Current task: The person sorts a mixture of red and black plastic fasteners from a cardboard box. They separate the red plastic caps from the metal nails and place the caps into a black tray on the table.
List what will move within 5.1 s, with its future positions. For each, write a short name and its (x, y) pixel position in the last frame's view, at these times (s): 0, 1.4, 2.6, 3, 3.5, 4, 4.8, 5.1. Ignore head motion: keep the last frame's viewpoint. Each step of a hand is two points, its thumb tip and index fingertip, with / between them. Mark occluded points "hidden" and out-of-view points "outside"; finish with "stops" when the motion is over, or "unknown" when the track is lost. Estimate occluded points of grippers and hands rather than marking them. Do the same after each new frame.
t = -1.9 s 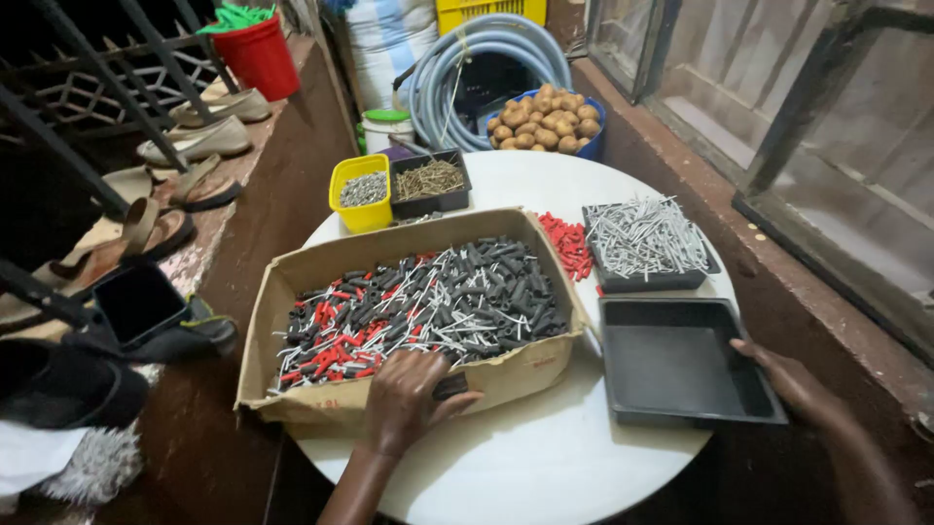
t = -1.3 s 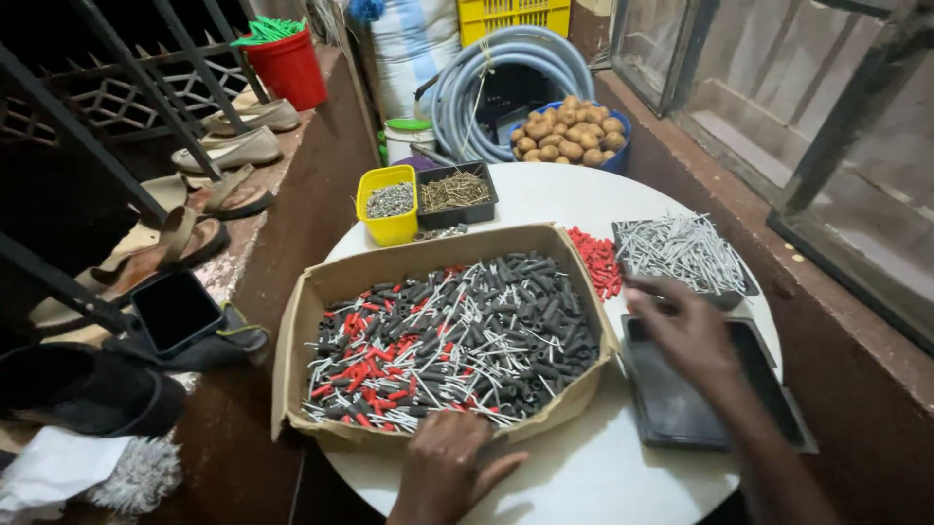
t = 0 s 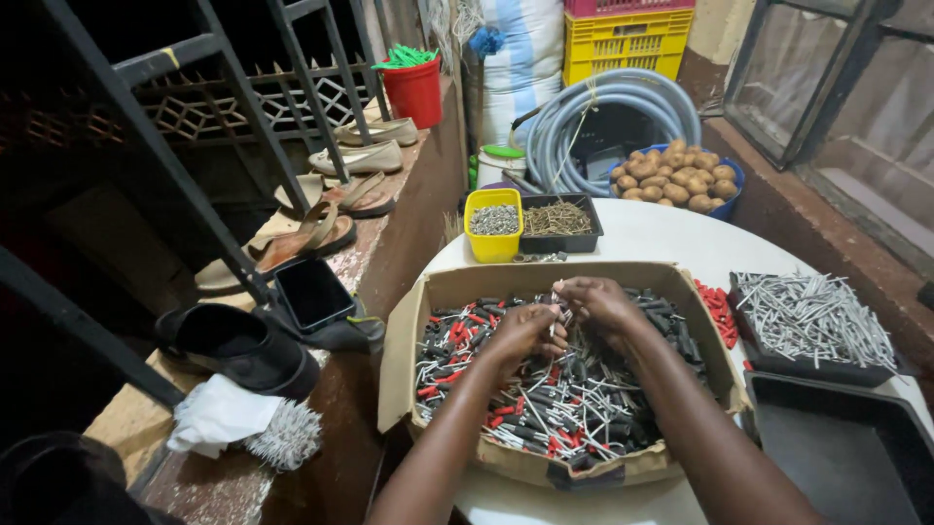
small bunch of metal nails: hidden hidden (576, 292) (586, 287) (564, 289) (572, 305) (545, 308) (530, 305)
left hand: (557, 306)/(562, 317) (552, 336)/(564, 306) (562, 318)/(562, 350) (527, 315)/(526, 328) (556, 320)/(542, 310) (556, 299)/(553, 322) (522, 297)/(527, 302) (524, 300)/(530, 310)
right hand: (562, 293)/(556, 290) (578, 323)/(595, 331) (581, 269)/(581, 279) (568, 293)/(569, 290) (545, 299)/(545, 298) (550, 284)/(555, 296) (531, 312)/(533, 301) (530, 318)/(530, 312)

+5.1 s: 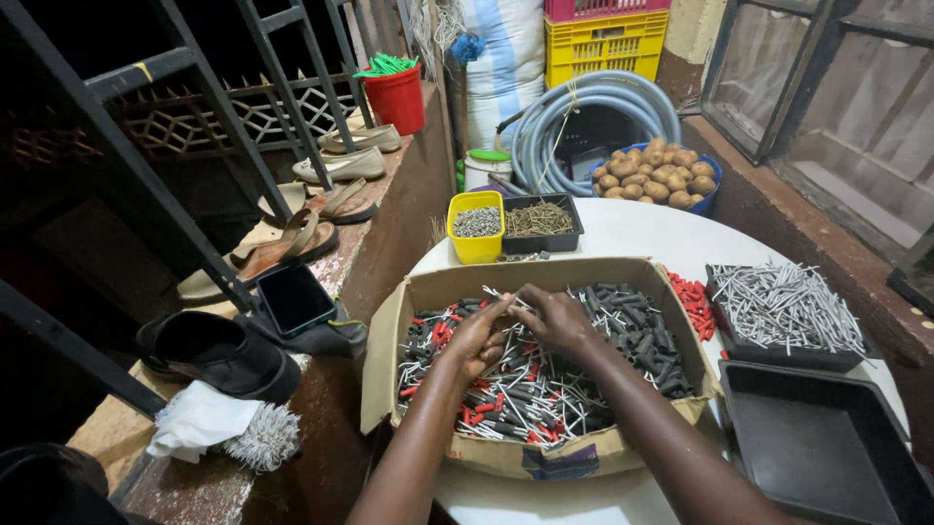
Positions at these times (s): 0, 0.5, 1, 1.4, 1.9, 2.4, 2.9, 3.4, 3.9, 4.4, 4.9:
small bunch of metal nails: (511, 302) (521, 305) (510, 313) (801, 345) (763, 430) stops
handful of metal nails: hidden hidden hidden hidden hidden hidden hidden (510, 307) (531, 277) (544, 298) hidden
left hand: (507, 298)/(513, 308) (501, 286)/(515, 287) (440, 271)/(451, 272) (473, 291)/(478, 306) (470, 302)/(475, 313) (453, 288)/(454, 313) (465, 297)/(472, 309) (503, 321)/(493, 320) (500, 313)/(477, 266) (482, 291)/(481, 302) (450, 309)/(453, 329)
right hand: (512, 316)/(513, 309) (493, 297)/(508, 317) (503, 318)/(513, 335) (758, 306)/(764, 329) (758, 398)/(759, 397) (595, 303)/(594, 295) (541, 309)/(531, 293) (528, 311)/(525, 305) (542, 295)/(543, 294) (533, 301)/(537, 298) (528, 355)/(538, 346)

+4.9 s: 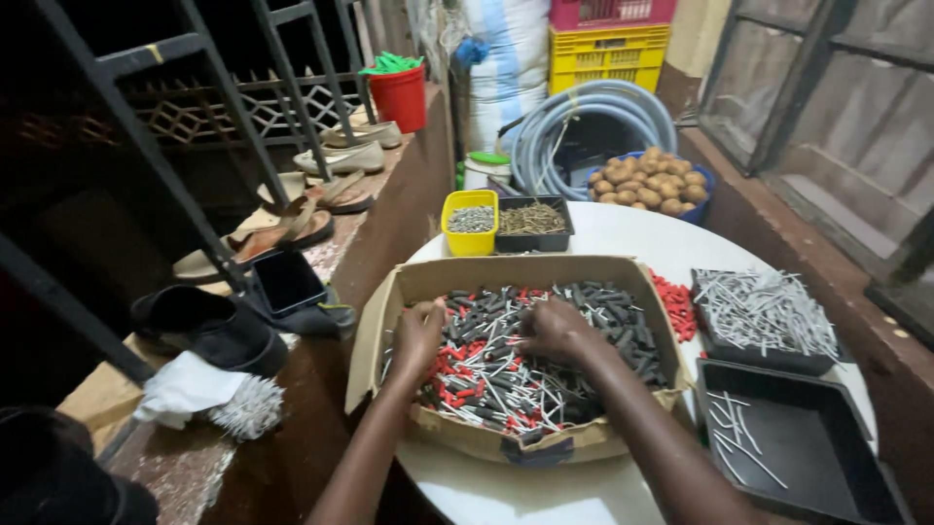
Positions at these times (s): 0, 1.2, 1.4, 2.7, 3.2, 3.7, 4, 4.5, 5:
handful of metal nails: hidden hidden hidden (515, 303) (524, 304) (532, 306) (541, 292) (547, 291) (586, 278)
left hand: (443, 303)/(446, 323) (474, 272)/(481, 292) (525, 325)/(520, 319) (514, 279)/(514, 288) (488, 287)/(501, 289) (528, 322)/(525, 314) (537, 305)/(532, 315) (545, 295)/(539, 318) (540, 329)/(534, 314)
right hand: (518, 351)/(528, 343) (536, 300)/(544, 293) (541, 332)/(548, 325) (515, 313)/(514, 309) (542, 330)/(568, 308) (530, 317)/(535, 312) (537, 295)/(538, 294) (545, 273)/(547, 288) (584, 247)/(578, 265)

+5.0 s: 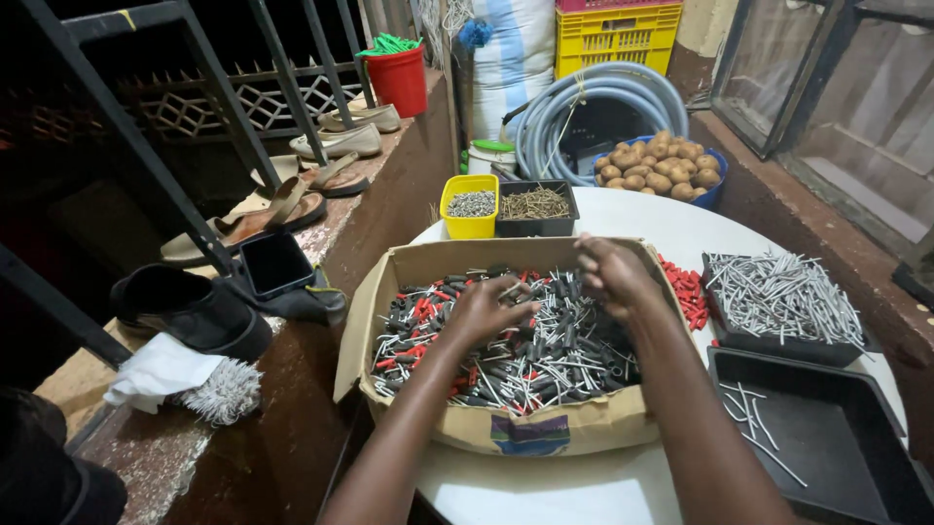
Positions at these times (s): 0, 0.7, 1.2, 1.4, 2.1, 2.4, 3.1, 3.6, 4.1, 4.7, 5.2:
handful of metal nails: (590, 262) (594, 257) (597, 258) (591, 257) (562, 261) (556, 266) (546, 274) (530, 291) (541, 261) (529, 269) (552, 250)
left hand: (540, 315)/(534, 300) (561, 341)/(575, 324) (559, 342)/(561, 325) (534, 319)/(530, 300) (538, 295)/(534, 286) (538, 291)/(537, 284) (516, 261)/(523, 262) (466, 242)/(473, 253) (495, 252)/(487, 252) (521, 260)/(519, 261) (533, 280)/(515, 276)
right hand: (588, 230)/(582, 249) (581, 239)/(580, 261) (581, 238)/(582, 261) (582, 236)/(578, 261) (537, 253)/(535, 266) (531, 259)/(539, 279) (513, 288)/(513, 282) (516, 326)/(529, 311) (525, 281)/(531, 277) (515, 275)/(517, 284) (549, 249)/(535, 261)

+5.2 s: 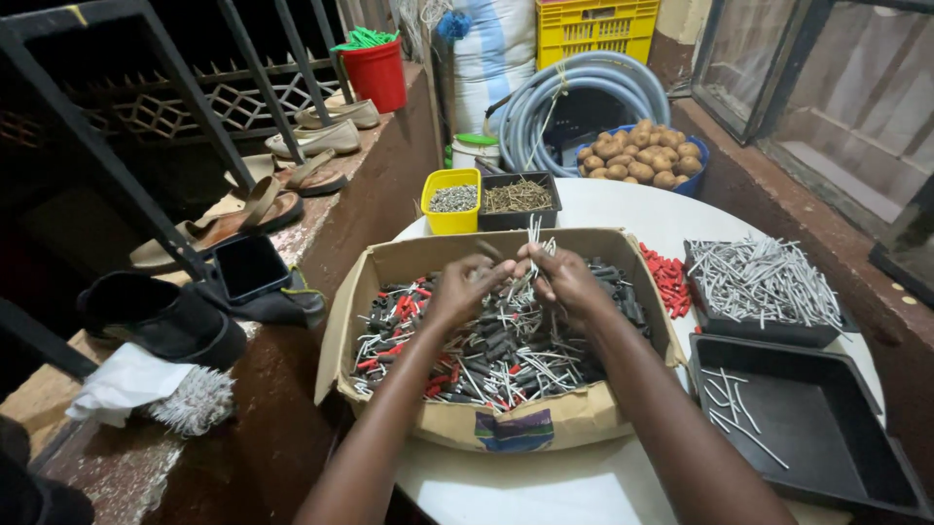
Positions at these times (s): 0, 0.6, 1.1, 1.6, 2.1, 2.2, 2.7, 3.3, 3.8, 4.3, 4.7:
handful of metal nails: (536, 248) (571, 260) (768, 382) (742, 416) stops
left hand: (518, 279)/(499, 275) (468, 225)/(500, 251) (758, 340)/(773, 361) (757, 327)/(700, 335) (538, 291)/(536, 286) (498, 282)/(497, 276) (521, 291)/(524, 286) (479, 263)/(485, 274) (509, 274)/(506, 269) (486, 253)/(487, 266) (504, 255)/(505, 265)
right hand: (533, 246)/(520, 259) (559, 232)/(547, 239) (796, 382)/(772, 360) (740, 367)/(741, 362) (574, 293)/(575, 287) (559, 295)/(562, 294) (538, 282)/(543, 299) (544, 296)/(561, 288) (509, 289)/(507, 275) (512, 287)/(506, 293) (508, 276)/(507, 291)

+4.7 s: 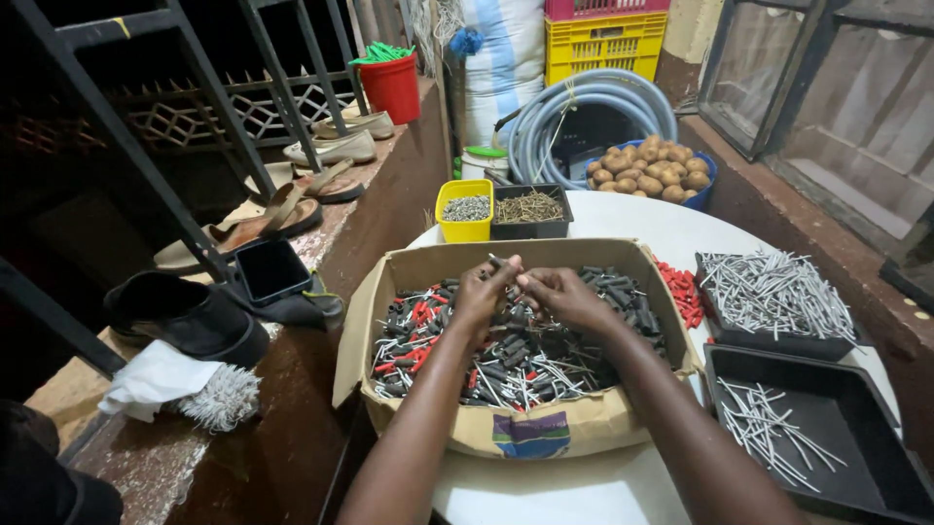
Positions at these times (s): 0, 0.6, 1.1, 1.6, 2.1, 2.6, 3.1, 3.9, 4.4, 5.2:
a few metal nails: (521, 280) (510, 272) (516, 272) (524, 289) (517, 282) (512, 301) (533, 283) (513, 295) (561, 257) (763, 414)
left hand: (520, 259)/(521, 269) (505, 238)/(510, 260) (509, 234)/(513, 253) (479, 242)/(492, 258) (500, 246)/(513, 269) (520, 252)/(520, 298) (533, 286)/(516, 313) (506, 249)/(517, 293) (488, 246)/(517, 278) (513, 293)/(540, 270)
right hand: (523, 280)/(521, 295) (507, 273)/(504, 284) (520, 272)/(514, 282) (527, 284)/(522, 286) (518, 291)/(518, 290) (522, 280)/(513, 276) (577, 256)/(567, 252) (510, 290)/(510, 293) (576, 247)/(569, 251) (762, 413)/(770, 423)

